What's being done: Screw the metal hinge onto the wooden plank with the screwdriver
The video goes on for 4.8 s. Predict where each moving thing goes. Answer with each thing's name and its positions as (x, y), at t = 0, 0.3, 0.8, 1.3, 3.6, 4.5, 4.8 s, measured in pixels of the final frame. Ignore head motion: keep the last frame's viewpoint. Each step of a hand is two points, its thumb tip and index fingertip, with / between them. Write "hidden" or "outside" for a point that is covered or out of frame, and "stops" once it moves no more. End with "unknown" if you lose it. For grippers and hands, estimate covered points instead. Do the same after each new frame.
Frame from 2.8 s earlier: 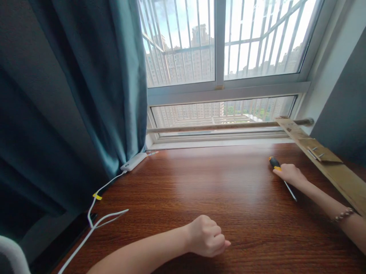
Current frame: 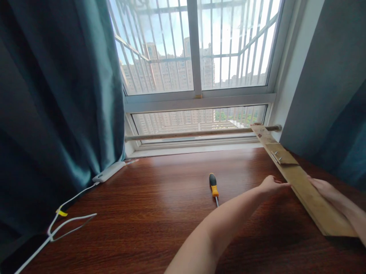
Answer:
long wooden plank: (293, 174) (279, 172) (214, 180) (191, 185) (182, 187) stops
small wooden block with metal hinge: (282, 155) (271, 149) (213, 155) (190, 163) (184, 162) (189, 162) (184, 163)
left hand: (298, 187)/(287, 185) (286, 187)/(276, 180) (214, 199)/(213, 190) (187, 203)/(191, 194) unknown
right hand: (306, 178)/(301, 185) (288, 173)/(282, 177) (224, 182)/(223, 191) (198, 186)/(201, 195) (186, 184)/(179, 177) (196, 171)/(199, 163) (186, 180)/(185, 168)

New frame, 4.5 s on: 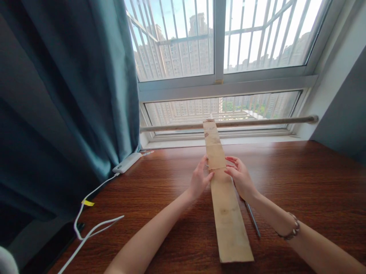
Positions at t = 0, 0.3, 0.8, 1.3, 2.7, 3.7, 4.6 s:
black and yellow screwdriver: (249, 209) (249, 209) (249, 209) (249, 209) (244, 188) (241, 153) (234, 150)
small wooden block with metal hinge: (216, 157) (210, 158) (198, 161) (196, 164) stops
left hand: (213, 173)/(209, 157) (212, 170)/(205, 156) (210, 170)/(207, 166) stops
right hand: (226, 168)/(228, 159) (216, 178)/(213, 163) (212, 186)/(205, 174) (215, 185)/(208, 175) (236, 181)/(243, 183) (244, 152)/(246, 151) (232, 146)/(232, 149)

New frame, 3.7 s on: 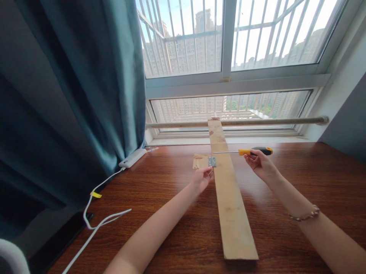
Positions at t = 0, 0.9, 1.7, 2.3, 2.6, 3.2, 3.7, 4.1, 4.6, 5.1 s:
black and yellow screwdriver: (247, 152) (240, 148) stops
right hand: (250, 151)/(252, 150) (238, 145)/(238, 147) (235, 148)/(236, 150) (237, 149)/(240, 143) (235, 150)/(237, 146) (234, 148)/(236, 148) (235, 150)/(238, 146) (237, 153)/(239, 145) (234, 150)/(235, 148) (238, 147)/(239, 149)

